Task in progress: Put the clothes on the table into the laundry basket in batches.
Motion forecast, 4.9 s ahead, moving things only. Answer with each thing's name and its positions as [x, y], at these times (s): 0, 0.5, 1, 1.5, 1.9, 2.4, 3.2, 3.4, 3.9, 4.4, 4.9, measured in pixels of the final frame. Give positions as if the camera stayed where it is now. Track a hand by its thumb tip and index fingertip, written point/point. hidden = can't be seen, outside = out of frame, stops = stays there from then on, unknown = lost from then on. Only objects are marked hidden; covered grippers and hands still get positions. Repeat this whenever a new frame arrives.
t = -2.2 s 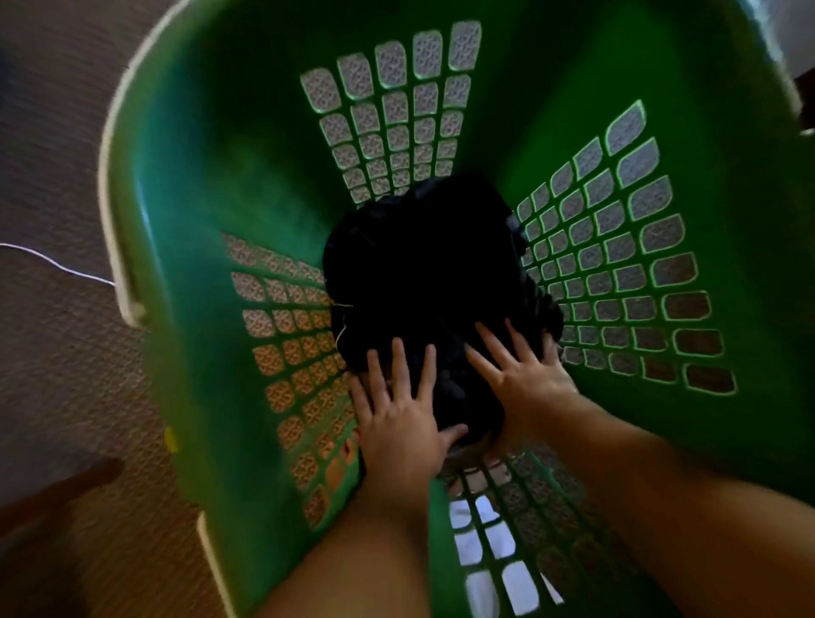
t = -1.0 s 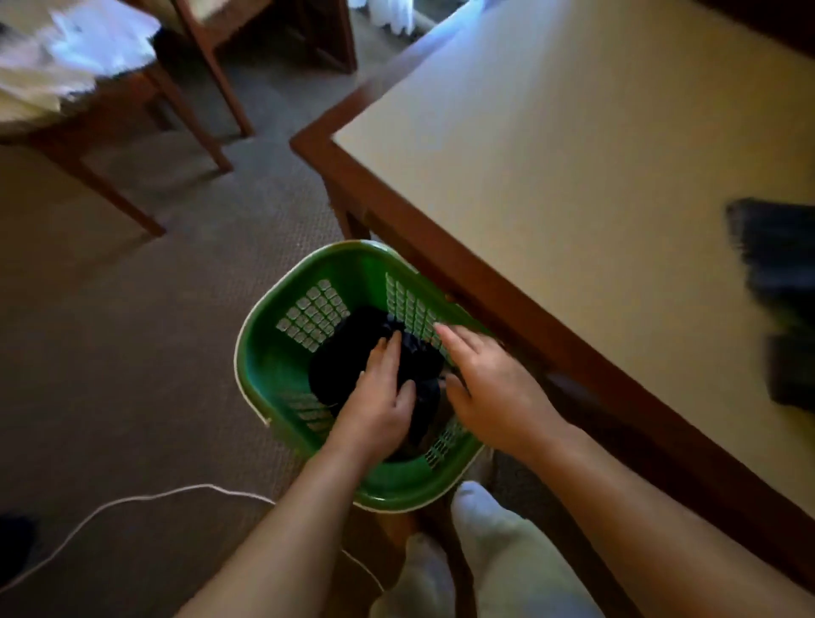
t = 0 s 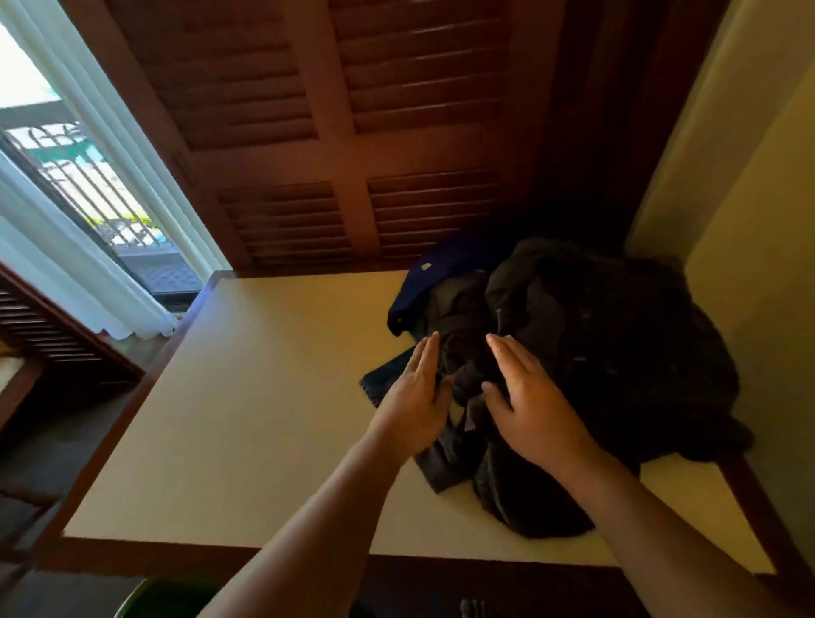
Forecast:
blue garment with yellow patch: [433, 280] [433, 280] [464, 250] [473, 250] [508, 266] [449, 265] [234, 345] [227, 455] [227, 506] outside outside
teal green garment: hidden hidden hidden hidden hidden [544, 210] [305, 295] [315, 450] [288, 470] outside outside
left hand: [451, 375]/[434, 326] [482, 290]/[463, 256] [472, 268]/[465, 273] [466, 190]/[461, 182] [527, 264]/[506, 266] [471, 246]/[463, 248] [240, 314]/[218, 307] [241, 442]/[194, 418] [248, 584]/[240, 521] outside outside
right hand: [485, 380]/[493, 329] [519, 284]/[546, 229] [511, 297]/[527, 258] [518, 228]/[513, 214] [554, 229]/[551, 205] [539, 212]/[550, 235] [312, 238]/[323, 274] [293, 423]/[313, 370] [311, 536]/[292, 457] outside outside

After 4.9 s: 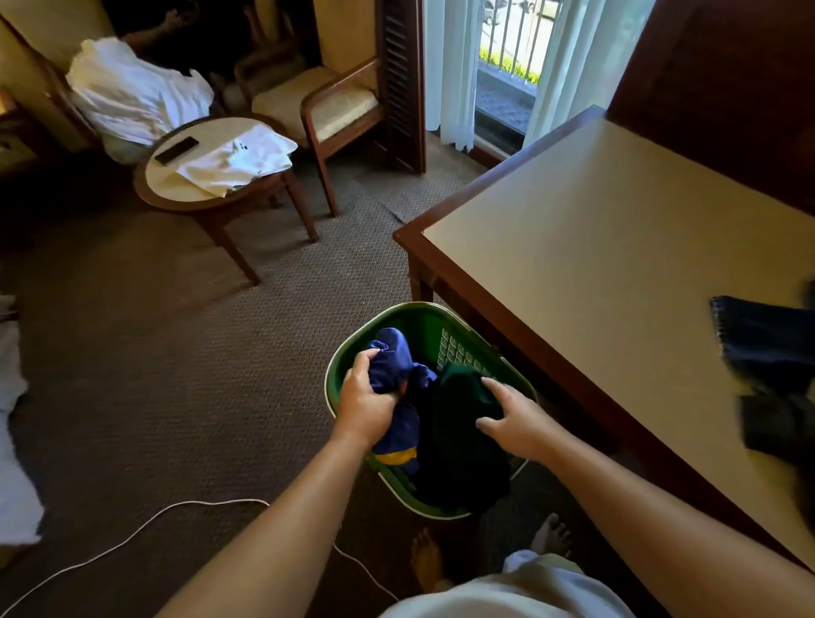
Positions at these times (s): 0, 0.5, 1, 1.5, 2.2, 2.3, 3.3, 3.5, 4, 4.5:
blue garment with yellow patch: [397, 389] [410, 366] [408, 397] stops
black denim garment with metal buttons: outside outside outside outside outside outside outside outside outside [811, 411]
left hand: [409, 389]/[387, 357] [430, 381]/[407, 328] [501, 363]/[510, 325] [785, 360]/outside outside outside outside outside outside outside/[777, 331]
right hand: [477, 419]/[482, 374] [467, 410]/[470, 372] [510, 382]/[521, 336] outside outside outside outside outside outside outside

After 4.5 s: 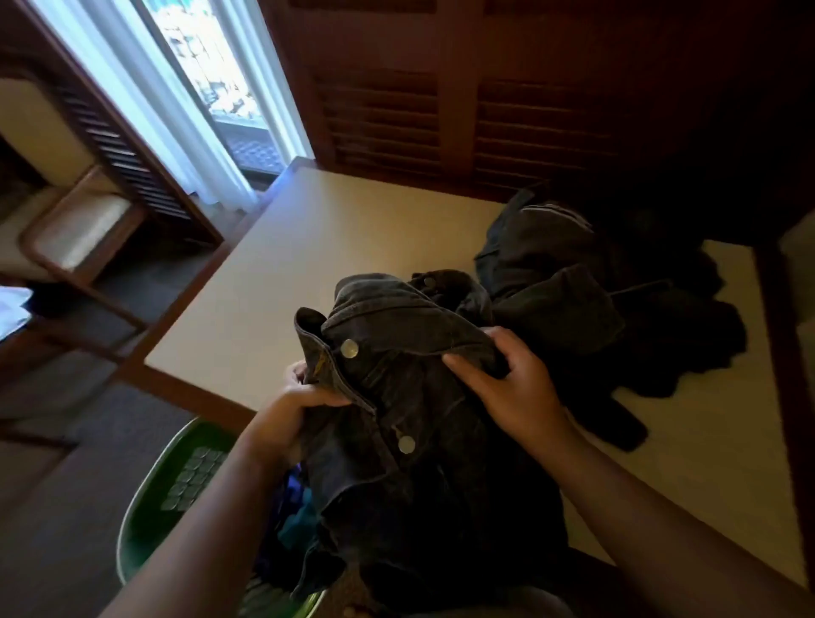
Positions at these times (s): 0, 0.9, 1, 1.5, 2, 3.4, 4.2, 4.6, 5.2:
black denim garment with metal buttons: [420, 427] [306, 491] [298, 500] stops
left hand: [361, 412]/[364, 376] [125, 593]/[108, 560] [128, 595]/[116, 559] outside/[114, 581] outside/[124, 588] [294, 528]/[248, 507] [287, 535]/[250, 529] [209, 525]/[191, 503] [269, 420]/[273, 371]
right hand: [448, 357]/[462, 352] [158, 547]/[160, 504] [171, 556]/[172, 513] [157, 581]/[162, 537] [153, 593]/[154, 546] [304, 503]/[260, 495] [302, 524]/[276, 500] [233, 521]/[216, 485] [285, 453]/[299, 393]

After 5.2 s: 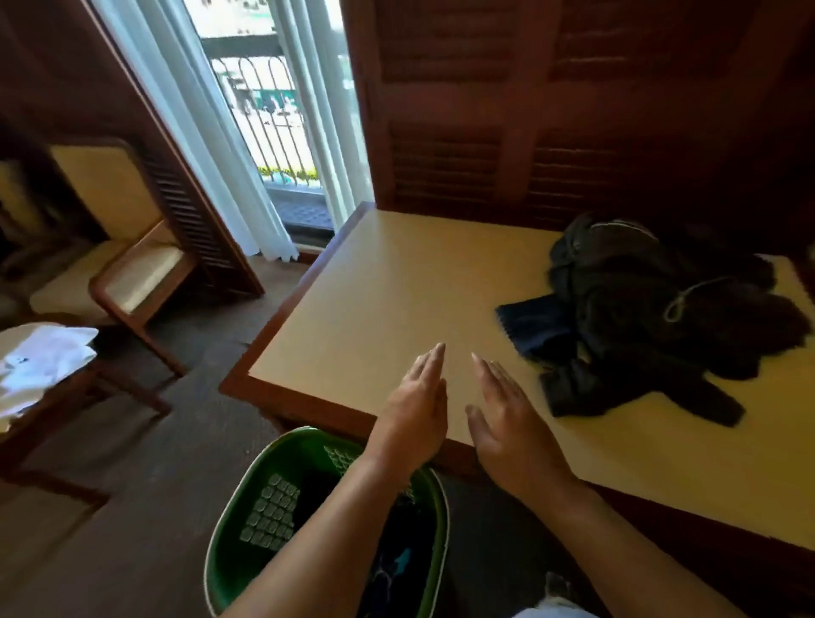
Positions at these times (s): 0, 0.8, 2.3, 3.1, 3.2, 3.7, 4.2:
dark gray drawstring pants: [675, 338] [675, 338] [709, 361] [714, 394] [706, 397] [678, 378] [607, 356]
dark shorts with striped waistband: [618, 255] [618, 255] [618, 255] [618, 255] [618, 255] [618, 255] [645, 271]
left hand: [443, 380]/[440, 339] [698, 339]/[680, 265] [727, 351]/[748, 323] outside/[790, 306] [796, 422]/[778, 341] [716, 308]/[699, 283] [613, 295]/[605, 259]
right hand: [468, 404]/[477, 350] [757, 313]/[771, 275] outside/[791, 327] [794, 351]/[784, 334] [801, 364]/[785, 326] [779, 314]/[750, 309] [644, 270]/[642, 253]

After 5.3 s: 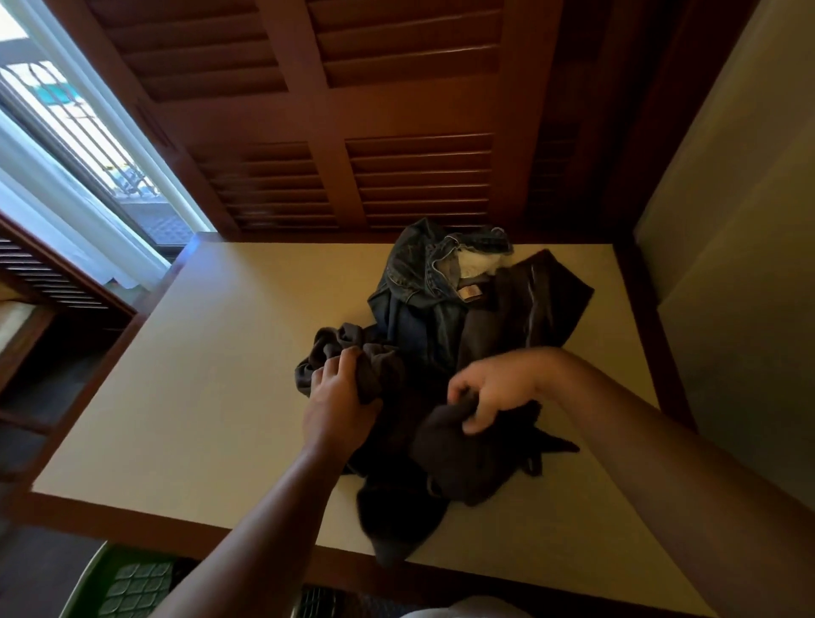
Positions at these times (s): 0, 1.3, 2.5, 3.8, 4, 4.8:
dark gray drawstring pants: [376, 408] [278, 460] outside outside stops
dark shorts with striped waistband: [478, 440] [398, 464] outside [256, 573] stops
left hand: [377, 405]/[355, 352] [245, 522]/[211, 453] outside outside outside [253, 616]/[206, 612]
right hand: [470, 423]/[455, 411] [374, 461]/[381, 436] outside outside outside [266, 599]/[208, 589]

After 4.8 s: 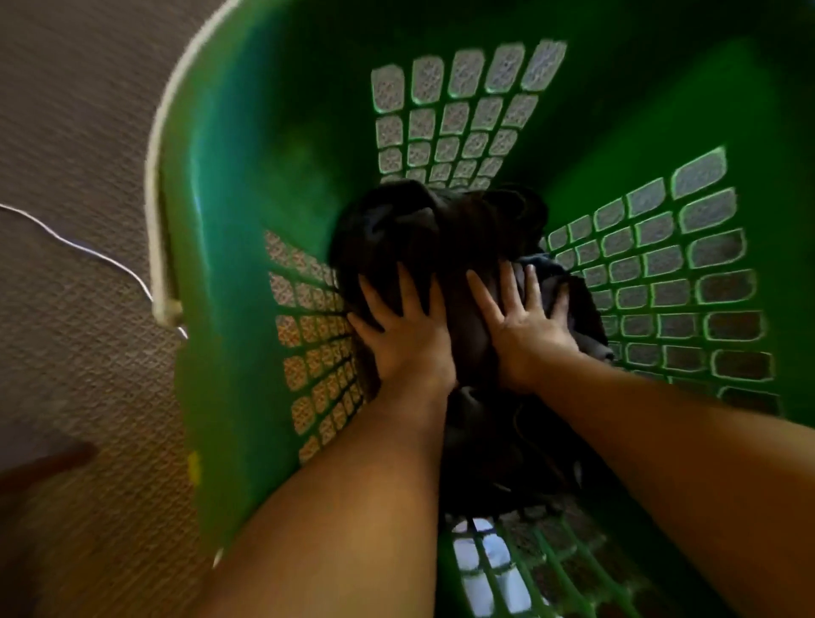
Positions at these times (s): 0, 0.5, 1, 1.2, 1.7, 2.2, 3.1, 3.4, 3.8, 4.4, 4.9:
blue jeans: outside outside outside outside outside outside outside outside outside outside [724, 256]
left hand: [450, 354]/[431, 268] [456, 427]/[417, 356] [491, 453]/[464, 336] unknown
right hand: [483, 369]/[483, 266] [493, 437]/[516, 332] [558, 510]/[634, 380] unknown

